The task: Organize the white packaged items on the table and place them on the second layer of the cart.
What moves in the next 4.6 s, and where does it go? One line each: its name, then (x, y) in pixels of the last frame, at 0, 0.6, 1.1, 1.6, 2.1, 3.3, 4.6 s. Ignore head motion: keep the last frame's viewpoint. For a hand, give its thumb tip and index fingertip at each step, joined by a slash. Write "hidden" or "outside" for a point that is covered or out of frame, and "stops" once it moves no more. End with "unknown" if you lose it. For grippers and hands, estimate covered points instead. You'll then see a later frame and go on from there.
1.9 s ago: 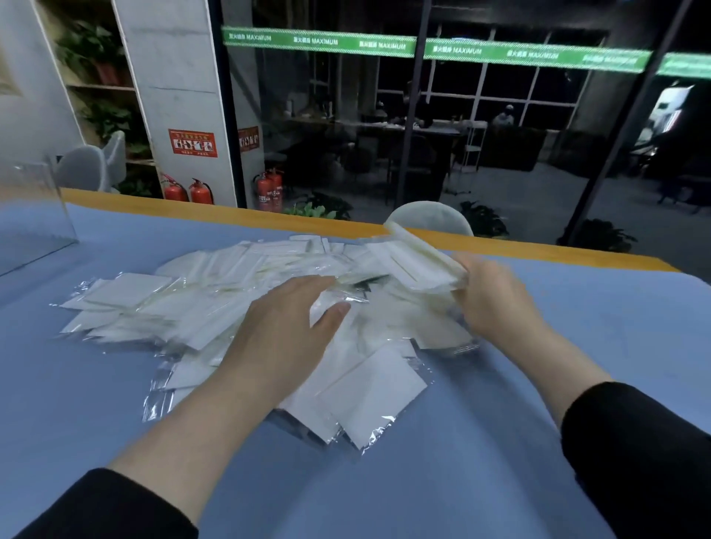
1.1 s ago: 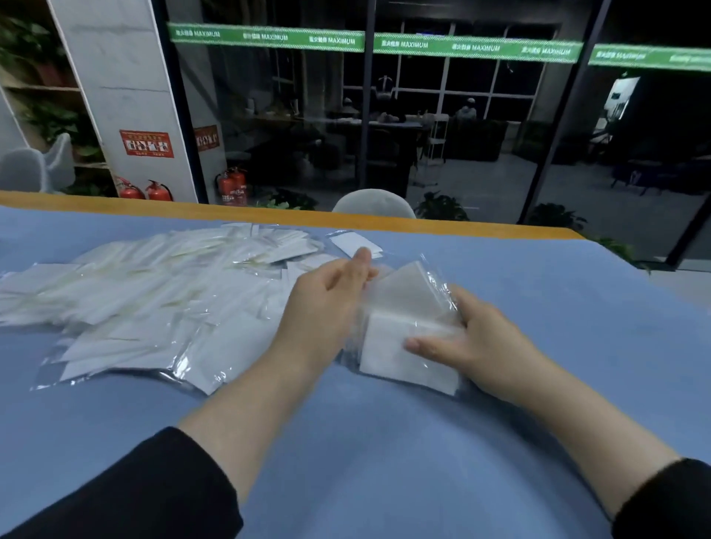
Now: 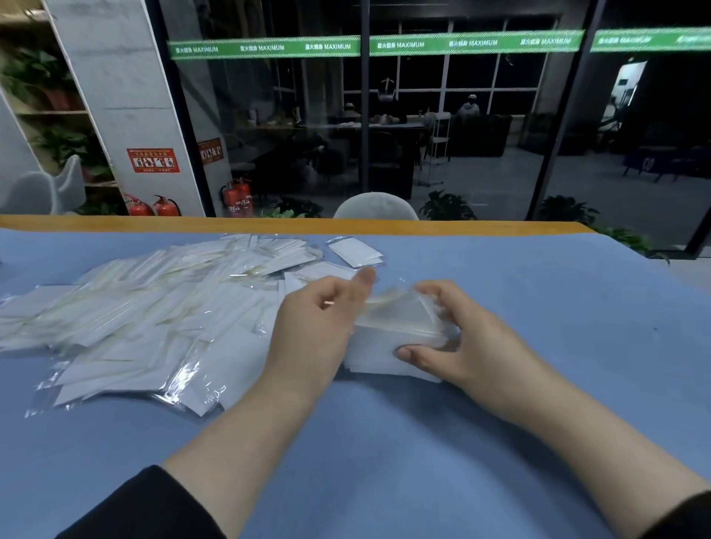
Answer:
stack of white packets: (394, 333) (393, 333) (395, 317) (400, 330) (406, 339) (408, 340) (214, 273)
left hand: (367, 260)/(366, 304) (365, 271)/(337, 318) (312, 288)/(324, 291) (339, 275)/(360, 281) (382, 300)/(376, 331) (385, 295)/(393, 308) (208, 241)/(207, 256)
right hand: (399, 350)/(408, 302) (396, 353)/(413, 316) (419, 326)/(424, 315) (400, 352)/(409, 318) (404, 350)/(405, 322) (415, 346)/(411, 306) (349, 255)/(365, 257)

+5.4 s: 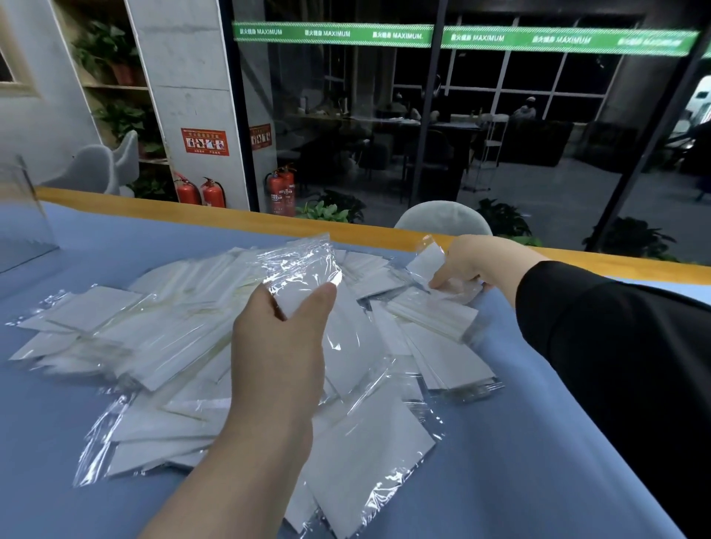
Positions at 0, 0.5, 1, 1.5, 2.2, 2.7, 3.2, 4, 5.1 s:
stack of white packets: (328, 320) (315, 315) (310, 290) (325, 306) (332, 317) (553, 412) (605, 477) (340, 340) (588, 505)
small bunch of white packets: (435, 267) (376, 274) hidden hidden hidden hidden hidden hidden hidden
thin bunch of white packets: (433, 312) (433, 312) (433, 312) (435, 286) hidden hidden hidden hidden hidden
few white packets: (447, 361) (447, 361) (447, 361) (447, 361) (447, 361) (447, 361) (447, 361) (421, 338) hidden
left hand: (328, 279)/(321, 290) (306, 268)/(301, 278) (339, 281)/(316, 288) (350, 295)/(334, 286) (333, 267)/(324, 280) (421, 287)/(444, 286) (622, 525)/(582, 430) (302, 355)/(304, 315) (525, 399)/(535, 411)
right hand: (433, 286)/(454, 280) (383, 290)/(357, 276) (419, 325)/(436, 277) (466, 301)/(463, 302) (354, 320)/(321, 302) (605, 458)/(592, 405) (616, 510)/(617, 474) (428, 363)/(453, 335) (611, 519)/(631, 436)

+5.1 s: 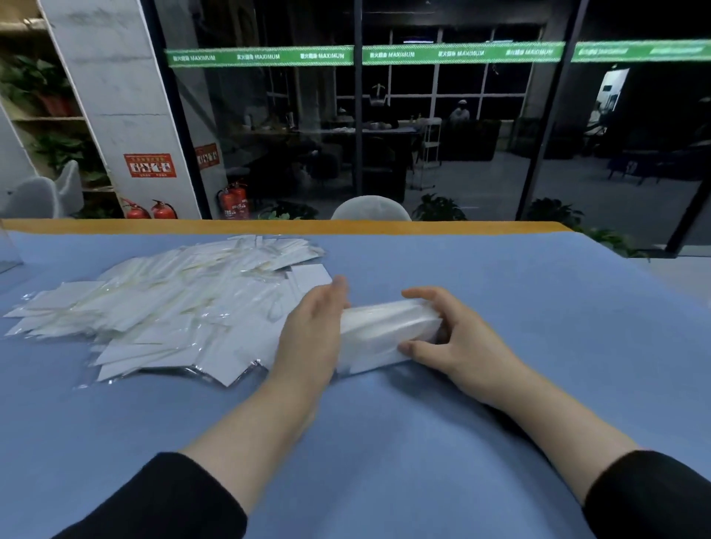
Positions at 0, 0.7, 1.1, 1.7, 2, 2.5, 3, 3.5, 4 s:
stack of white packets: (383, 333) (402, 343) (414, 320) hidden hidden hidden outside outside outside
left hand: (342, 280)/(357, 292) (362, 290)/(382, 315) (403, 293)/(381, 267) unknown
right hand: (400, 342)/(402, 294) (411, 357)/(399, 314) (442, 339)/(432, 312) unknown

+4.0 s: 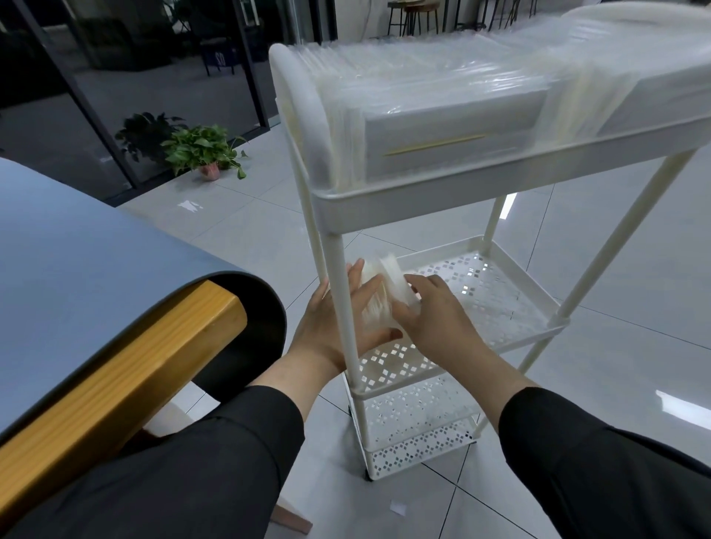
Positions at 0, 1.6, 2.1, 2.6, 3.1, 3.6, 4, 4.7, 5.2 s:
stack of white packets: (394, 287) (379, 292) (379, 293) (379, 289) (388, 276) (385, 281) hidden hidden hidden
left hand: (406, 332)/(378, 270) (370, 296)/(358, 266) (331, 339)/(332, 300) (407, 350)/(419, 291) (388, 320)/(386, 280) (411, 324)/(424, 283) (52, 531)/(121, 443) unknown
right hand: (393, 298)/(401, 276) (404, 285)/(400, 309) (405, 294)/(398, 313) (429, 338)/(405, 326) (432, 325)/(408, 303) (454, 317)/(437, 290) outside unknown

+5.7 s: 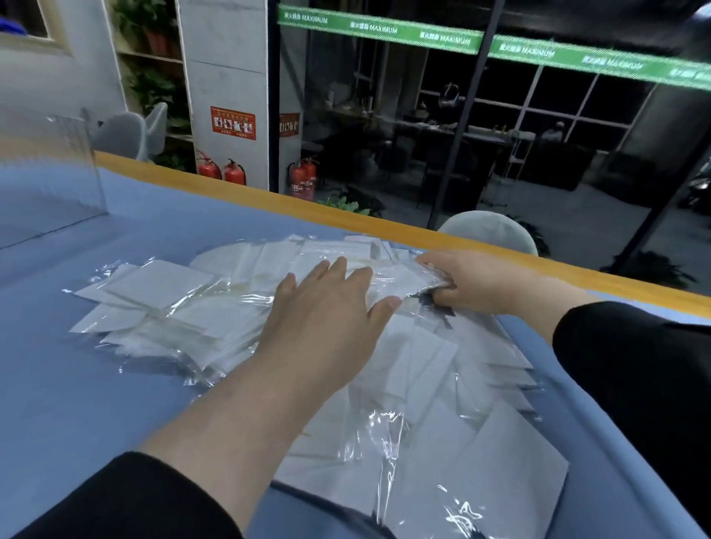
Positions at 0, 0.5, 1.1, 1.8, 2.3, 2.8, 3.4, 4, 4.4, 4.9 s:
second stack of white packets: (409, 278) (468, 255) outside outside outside (381, 323) (133, 235) (100, 207) (194, 242) (269, 294)
handful of white packets: hidden hidden hidden hidden hidden hidden (237, 258) (260, 186) (240, 294) hidden
left hand: (391, 290)/(368, 262) (387, 256)/(370, 233) outside (659, 395)/(691, 413) outside (351, 341)/(351, 314) (129, 245)/(114, 236) (101, 219)/(84, 214) (192, 252)/(178, 226) (190, 211)/(231, 256)
right hand: (429, 292)/(418, 275) (515, 264)/(488, 259) outside outside outside (481, 339)/(466, 244) (234, 235)/(283, 265) (254, 189)/(267, 163) (270, 306)/(235, 240) (284, 319)/(310, 225)

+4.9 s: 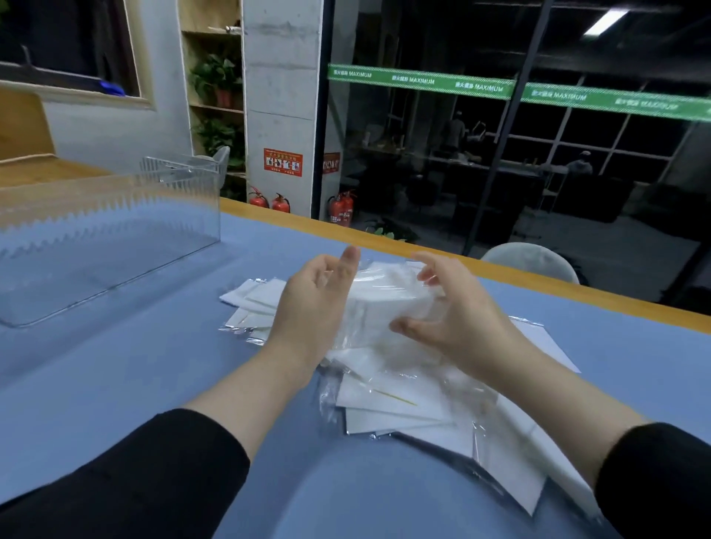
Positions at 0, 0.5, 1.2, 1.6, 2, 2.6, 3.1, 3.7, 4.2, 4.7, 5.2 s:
second stack of white packets: (383, 302) (383, 306) outside outside outside hidden hidden hidden hidden hidden hidden
left hand: (349, 244)/(354, 275) (337, 246)/(357, 279) outside outside outside unknown
right hand: (390, 322)/(408, 254) (381, 321)/(398, 266) outside outside outside unknown

